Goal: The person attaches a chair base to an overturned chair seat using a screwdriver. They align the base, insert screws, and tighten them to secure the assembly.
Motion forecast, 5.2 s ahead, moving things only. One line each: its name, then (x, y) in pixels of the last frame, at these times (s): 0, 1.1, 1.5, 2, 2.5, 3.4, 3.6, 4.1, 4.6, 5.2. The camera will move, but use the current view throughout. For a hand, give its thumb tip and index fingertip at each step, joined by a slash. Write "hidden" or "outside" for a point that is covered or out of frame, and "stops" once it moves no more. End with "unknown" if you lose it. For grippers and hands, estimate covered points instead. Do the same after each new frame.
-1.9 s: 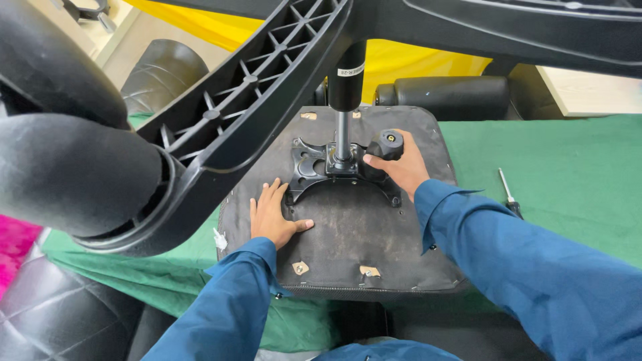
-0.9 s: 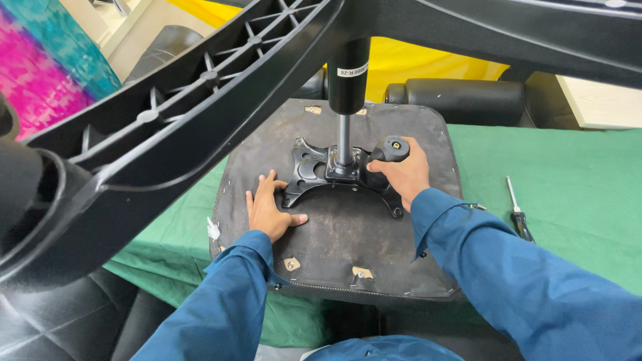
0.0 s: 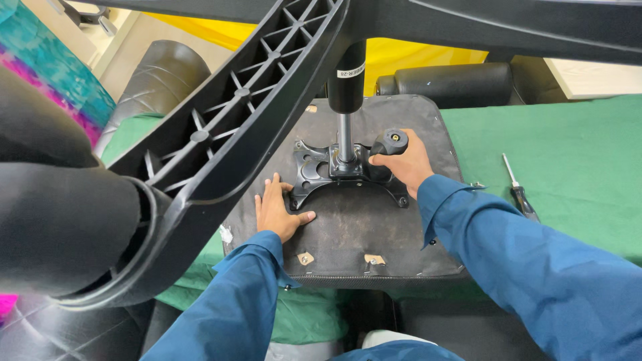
small silver screw: hidden (470, 208) (470, 208) (470, 208) (470, 208) (470, 208) (470, 208) (478, 196) (485, 186) (400, 197)
right hand: (371, 160)/(388, 136) (394, 208)/(404, 178) (392, 205)/(402, 176) (398, 211)/(405, 183) (397, 210)/(404, 185) (395, 211)/(403, 184) (395, 209)/(402, 185) (468, 204)/(475, 197) (476, 182)/(482, 183) (405, 191)/(400, 192)

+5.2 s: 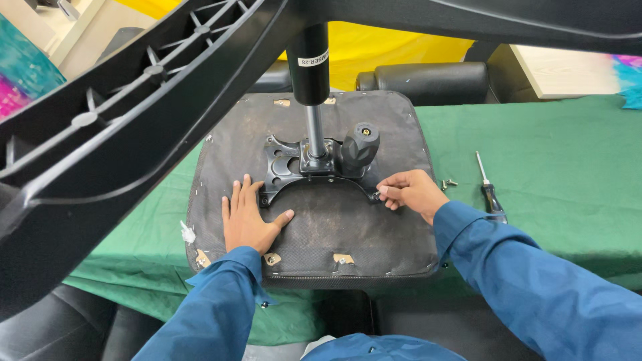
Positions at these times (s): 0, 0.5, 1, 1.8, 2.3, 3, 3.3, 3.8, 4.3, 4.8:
black-handled screwdriver: (488, 191) (488, 191) (488, 191) (488, 191) (488, 191) (488, 191) (488, 191) (494, 189) (514, 164) (463, 144)
left hand: (291, 214)/(260, 183) (289, 215)/(258, 184) (308, 186)/(269, 156) (337, 85)/(318, 74) (336, 87)/(320, 73) (316, 169)/(282, 144) (328, 197)/(312, 177) (367, 199)/(363, 192) (381, 205)/(378, 193) (383, 202)/(378, 194)
right hand: (383, 188)/(378, 189) (376, 193)/(374, 196) (375, 197)/(374, 197) (374, 196)/(373, 196) (376, 196)/(376, 195) (380, 193)/(383, 191) (392, 181)/(394, 183) (482, 204)/(503, 198) (507, 170)/(512, 177) (499, 109)/(524, 105)

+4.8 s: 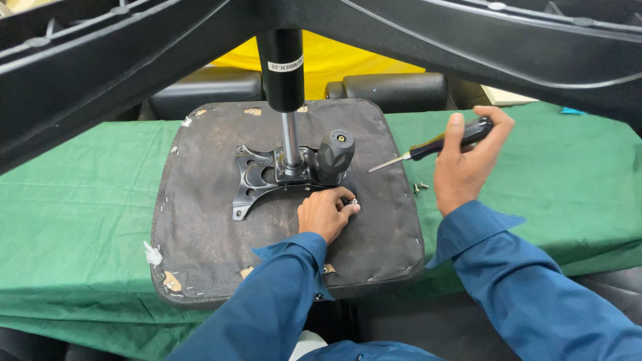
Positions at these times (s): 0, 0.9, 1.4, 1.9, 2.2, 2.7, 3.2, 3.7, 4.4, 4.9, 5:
black-handled screwdriver: (426, 149) (369, 169) (363, 173) (372, 173) (379, 174) (370, 172) (370, 168) (369, 169) (378, 154) (372, 158) (369, 160)
left hand: (357, 207)/(352, 200) (356, 205)/(351, 196) (351, 206)/(346, 190) (323, 216)/(308, 192) (323, 215)/(309, 192) (344, 231)/(348, 205) stops
right hand: (457, 117)/(478, 113) (376, 148)/(385, 112) (372, 156)/(370, 124) (379, 155)/(380, 129) (374, 160)/(385, 135) (366, 157)/(370, 131) (366, 154)/(370, 132) (363, 158)/(366, 135) (385, 157)/(376, 127) (376, 152)/(370, 125) (376, 153)/(372, 121)

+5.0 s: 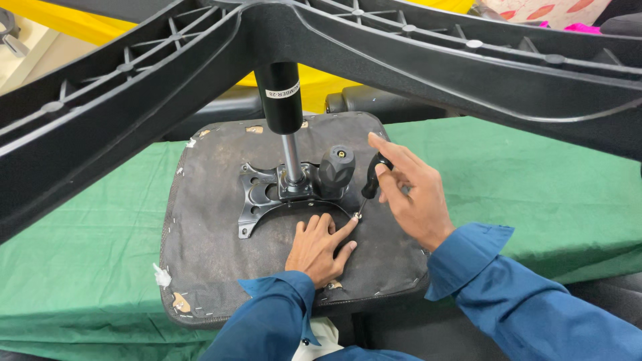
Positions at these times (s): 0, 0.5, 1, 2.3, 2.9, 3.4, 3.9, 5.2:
right hand: (377, 171)/(372, 139) (381, 173)/(374, 144) (380, 171)/(374, 141) (363, 172)/(362, 148) (380, 180)/(374, 151) (379, 175)/(371, 147) (370, 172)/(366, 148) (381, 166)/(377, 133)

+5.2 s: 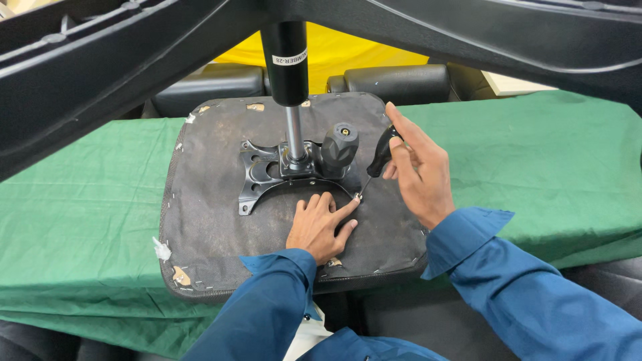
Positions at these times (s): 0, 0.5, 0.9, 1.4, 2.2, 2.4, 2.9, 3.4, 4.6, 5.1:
right hand: (391, 143)/(388, 108) (394, 145)/(389, 114) (377, 148)/(379, 126) (384, 148)/(382, 120) (378, 140)/(376, 128) (392, 139)/(379, 115) (393, 140)/(381, 115) (389, 140)/(378, 116) stops

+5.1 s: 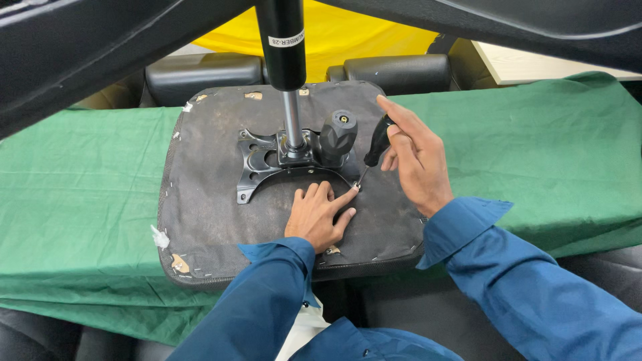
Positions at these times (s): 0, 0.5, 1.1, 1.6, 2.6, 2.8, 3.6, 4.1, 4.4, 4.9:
right hand: (389, 130)/(379, 103) (392, 131)/(383, 102) (390, 129)/(388, 100) (396, 131)/(395, 98) (391, 133)/(387, 101) (380, 134)/(379, 114) (379, 131)/(376, 103) (379, 130)/(379, 103) (378, 134)/(376, 105) (372, 141)/(378, 113)

